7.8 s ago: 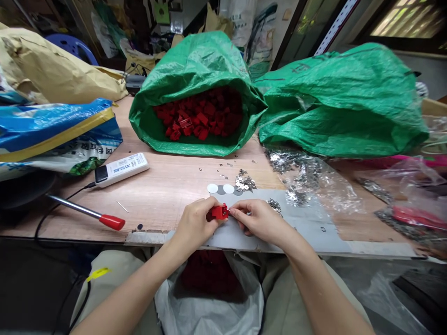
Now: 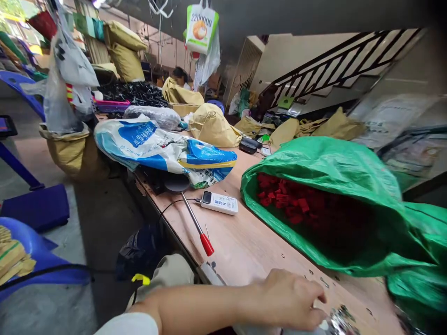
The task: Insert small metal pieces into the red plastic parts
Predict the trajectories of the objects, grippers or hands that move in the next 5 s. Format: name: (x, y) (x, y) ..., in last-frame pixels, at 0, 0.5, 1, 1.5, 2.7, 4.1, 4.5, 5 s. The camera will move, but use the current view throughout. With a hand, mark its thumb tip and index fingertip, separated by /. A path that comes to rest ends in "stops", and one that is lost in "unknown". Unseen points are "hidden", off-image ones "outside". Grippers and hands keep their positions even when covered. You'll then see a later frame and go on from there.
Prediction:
red plastic part: hidden hidden hidden (296, 266) (316, 319) (309, 317) (323, 310) (329, 319)
small yellow-handled screwdriver: hidden hidden hidden hidden outside (334, 330) outside outside

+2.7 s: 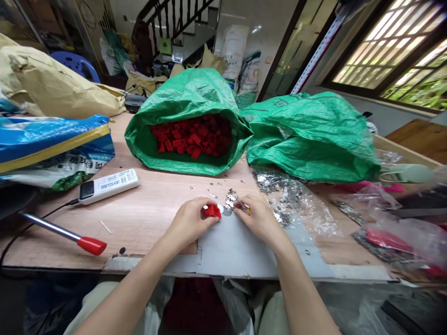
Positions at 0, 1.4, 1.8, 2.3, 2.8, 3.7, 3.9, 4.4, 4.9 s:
red plastic part: (212, 211) (209, 214) (211, 203) (214, 206) (214, 209) (216, 207) (217, 206) (223, 218) (221, 231)
small yellow-handled screwdriver: (245, 207) (226, 207) (227, 204) (230, 202) (229, 208) (232, 204) (232, 204) (238, 212) (274, 223)
left hand: (217, 218)/(219, 209) (212, 219)/(217, 212) (214, 209)/(214, 198) (216, 211)/(220, 199) (213, 210)/(222, 201) (215, 209)/(224, 198) (214, 209)/(225, 199) (224, 223)/(228, 210) (220, 233)/(226, 224)
right hand: (236, 208)/(234, 209) (215, 213)/(216, 205) (220, 202)/(220, 214) (220, 202)/(221, 211) (221, 205)/(225, 216) (222, 200)/(225, 208) (220, 203)/(221, 207) (228, 215)/(223, 221) (262, 223)/(262, 223)

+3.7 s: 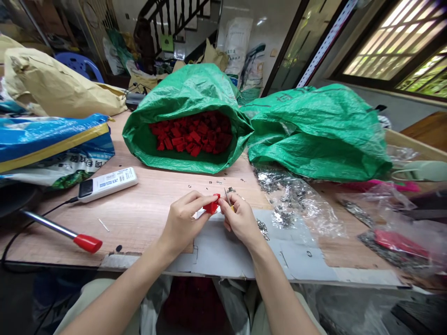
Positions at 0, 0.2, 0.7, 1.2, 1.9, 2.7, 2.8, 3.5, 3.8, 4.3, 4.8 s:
red plastic part: (212, 205) (213, 204) (219, 216) (218, 229) (218, 227) (213, 219) (211, 219) (213, 218) (214, 218) stops
small yellow-handled screwdriver: (229, 201) (229, 202) (234, 210) (273, 220) (270, 230) (243, 219) (245, 226) (244, 218) (242, 219) (237, 217) (236, 216)
small metal piece: hidden hidden hidden hidden (246, 231) (231, 219) (233, 226) (231, 223) (229, 223) (223, 222) hidden
left hand: (211, 207)/(220, 196) (211, 207)/(221, 197) (220, 221)/(224, 207) (217, 231)/(224, 222) (219, 232)/(224, 221) (219, 226)/(217, 217) (218, 226)/(216, 217) (217, 225)/(218, 215) (216, 224)/(220, 217) (214, 227)/(221, 221) (213, 227)/(221, 220)
right hand: (218, 197)/(222, 206) (217, 201)/(218, 204) (224, 212)/(219, 219) (261, 220)/(262, 221) (262, 231)/(262, 235) (234, 221)/(230, 223) (241, 225)/(234, 228) (235, 223)/(236, 226) (234, 223)/(234, 227) (222, 221)/(225, 215) (223, 219)/(228, 212)

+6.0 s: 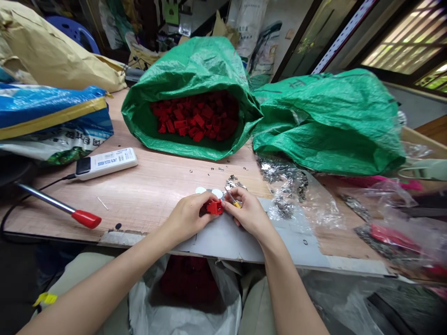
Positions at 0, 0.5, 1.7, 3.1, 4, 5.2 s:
small yellow-handled screwdriver: (235, 202) (237, 209) (234, 211) (232, 211) stops
left hand: (215, 214)/(219, 204) (215, 216)/(217, 207) (216, 216)/(207, 212) (215, 216)/(212, 211) (214, 214)/(209, 213) (214, 213)/(209, 213)
right hand: (220, 201)/(226, 200) (230, 209)/(226, 214) (226, 211)/(224, 215) (223, 210)/(223, 216) stops

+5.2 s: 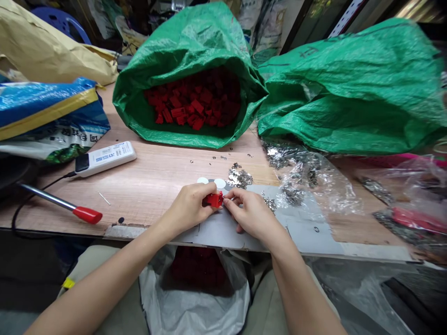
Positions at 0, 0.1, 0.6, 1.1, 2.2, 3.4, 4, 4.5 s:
red plastic part: (214, 199) (215, 199) (206, 184) hidden hidden hidden hidden hidden
red plastic part: hidden hidden hidden hidden hidden (203, 173) (193, 175) (199, 186)
small yellow-handled screwdriver: (233, 200) (234, 200) (237, 190) (220, 196) (232, 174) (243, 166) (233, 156) (228, 165)
left hand: (217, 204)/(211, 204) (217, 204)/(212, 204) (216, 187)/(209, 182) unknown
right hand: (225, 200)/(225, 205) (226, 200)/(225, 205) (230, 190)/(225, 184) (211, 197)/(202, 182) (220, 173)/(222, 165) (226, 166)/(222, 165) (210, 153)/(217, 159) (209, 165)/(216, 170)

